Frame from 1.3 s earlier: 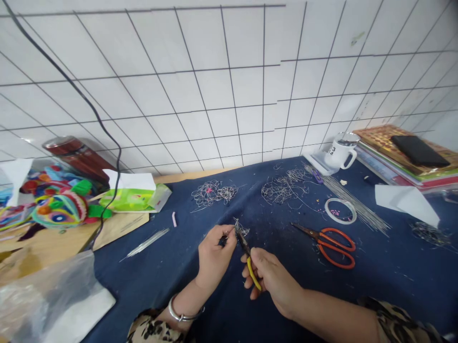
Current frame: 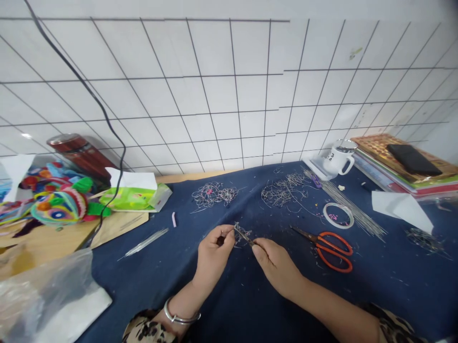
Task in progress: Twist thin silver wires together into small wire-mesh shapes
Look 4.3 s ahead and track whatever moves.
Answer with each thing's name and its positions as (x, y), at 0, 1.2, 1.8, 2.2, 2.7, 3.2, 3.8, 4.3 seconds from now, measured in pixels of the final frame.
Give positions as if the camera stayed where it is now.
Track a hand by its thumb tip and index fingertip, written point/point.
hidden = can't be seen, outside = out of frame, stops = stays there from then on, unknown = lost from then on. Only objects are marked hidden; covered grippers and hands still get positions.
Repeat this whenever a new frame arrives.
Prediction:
yellow-handled pliers: (251, 244) (261, 246) (260, 250) (260, 248) (262, 247) (259, 239) (255, 232) (257, 232)
silver wire-mesh piece: (241, 237) (240, 245) (242, 242) (241, 242) (236, 249) (236, 245) (233, 237) (235, 239)
right hand: (256, 246)/(254, 254) (263, 236)/(256, 249) (262, 239)/(256, 255) (263, 237)/(256, 254) (263, 239)/(259, 255) (258, 230)/(255, 247) (255, 224)/(252, 241) (256, 224)/(255, 240)

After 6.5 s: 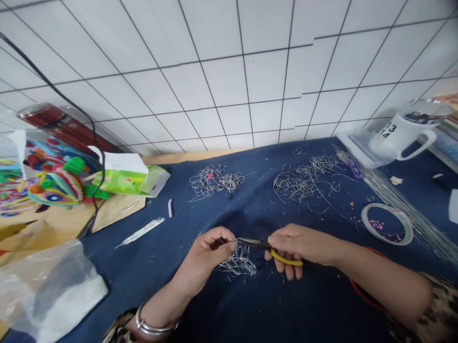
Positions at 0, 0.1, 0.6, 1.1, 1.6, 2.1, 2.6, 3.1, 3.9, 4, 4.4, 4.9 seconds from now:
silver wire-mesh piece: (238, 261) (239, 263) (242, 264) (241, 264) (239, 268) (236, 267) (238, 263) (239, 262) (237, 268) (237, 268) (238, 270) (239, 272)
left hand: (238, 242)/(235, 246) (238, 243)/(236, 247) (240, 246)/(236, 249) (239, 247)/(238, 243) (241, 251)/(241, 251) (238, 248)/(237, 245) (236, 245)/(235, 244) (237, 244)/(236, 243) (236, 246)/(240, 245) (237, 246)/(241, 245) stops
right hand: (267, 238)/(267, 259) (268, 239)/(269, 260) (269, 241)/(268, 263) (268, 241)/(266, 263) (269, 245)/(269, 266) (268, 245)/(267, 264) (268, 244)/(265, 260) (268, 245)/(264, 259) (269, 245)/(268, 263) (271, 245)/(270, 263) (270, 244)/(268, 264) (271, 250)/(274, 265)

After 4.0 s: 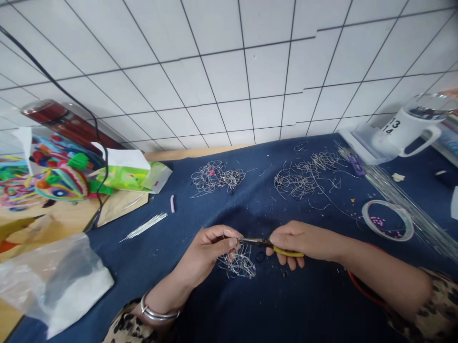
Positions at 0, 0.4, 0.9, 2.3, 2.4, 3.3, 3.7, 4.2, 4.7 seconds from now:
right hand: (271, 239)/(270, 257) (270, 238)/(268, 257) (272, 243)/(274, 259) (268, 245)/(264, 256) (269, 245)/(265, 257) (269, 244)/(266, 258) (268, 245)/(274, 261) (271, 251)/(273, 256) (269, 244)/(266, 258)

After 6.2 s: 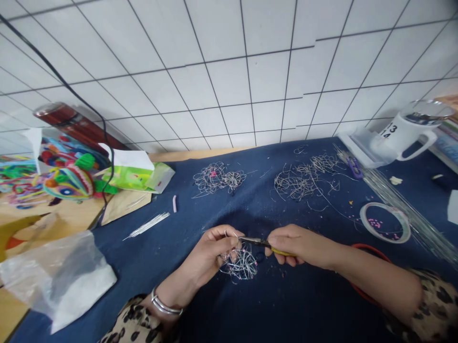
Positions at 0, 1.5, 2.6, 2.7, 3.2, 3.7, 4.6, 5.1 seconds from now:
yellow-handled pliers: (269, 245) (264, 243) (265, 239) (266, 238) (269, 240) (269, 237) (297, 217) (297, 217)
silver wire-mesh piece: (241, 262) (241, 262) (242, 254) (241, 251) (239, 252) (236, 249) (241, 252) (239, 268)
left hand: (241, 239)/(241, 238) (240, 240)/(240, 238) (239, 237)/(243, 233) (238, 236)/(241, 231) (235, 236)/(238, 231) (231, 235)/(230, 233) (237, 240)/(240, 233) (233, 259)/(235, 248)
right hand: (270, 241)/(268, 257) (270, 243)/(280, 257) (271, 241)/(269, 253) (271, 240)/(269, 253) (270, 238)/(267, 252) (270, 234)/(264, 247) (257, 255)/(257, 243) (259, 261)/(253, 264)

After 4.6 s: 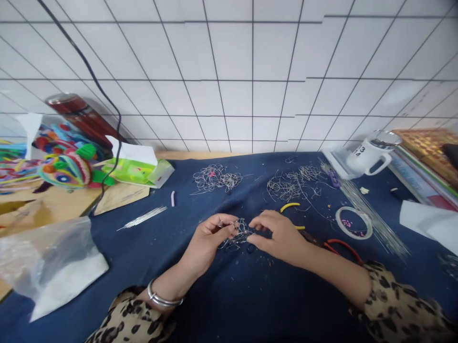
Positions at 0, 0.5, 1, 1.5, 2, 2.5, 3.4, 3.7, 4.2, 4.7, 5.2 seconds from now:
silver wire-mesh piece: (238, 235) (237, 246) (237, 242) (233, 239) (231, 249) (238, 258) (254, 273) (251, 261) (240, 238) (247, 224) (246, 227)
left hand: (235, 226)/(238, 221) (233, 238)/(234, 230) (226, 232)/(228, 230) (225, 229)/(226, 222) (220, 227)/(223, 219) (228, 233)/(232, 230) (248, 252)/(251, 250) (244, 245)/(244, 247) (230, 238)/(234, 236) (236, 237)/(237, 240) (234, 230)/(235, 235)
right hand: (251, 238)/(251, 229) (253, 241)/(248, 243) (256, 241)/(253, 243) (249, 251)/(244, 254) (253, 240)/(251, 240) (251, 240)/(251, 239) (251, 249)/(248, 244) (254, 237)/(250, 234) (254, 231)/(252, 250) (254, 232)/(253, 234) (251, 243)/(249, 224)

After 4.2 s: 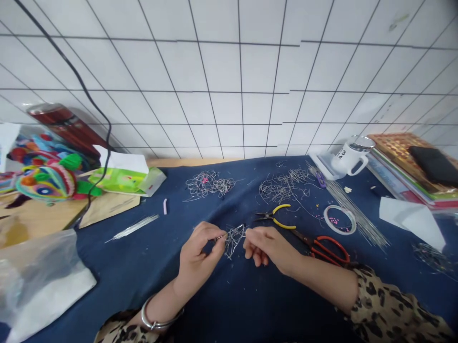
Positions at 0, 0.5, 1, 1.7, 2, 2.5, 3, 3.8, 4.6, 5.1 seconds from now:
silver wire-mesh piece: (235, 239) (241, 225) (240, 228) (240, 226) (241, 226) (239, 222) (241, 224) (245, 227) (240, 224) (239, 227)
right hand: (248, 231)/(247, 250) (248, 233)/(247, 234) (245, 243)/(243, 225) (247, 235)/(244, 227) (248, 232)/(245, 234) (254, 220)/(253, 222) (254, 227)/(256, 222) (256, 235)/(262, 230) (254, 236)/(257, 228) (252, 235)/(249, 229)

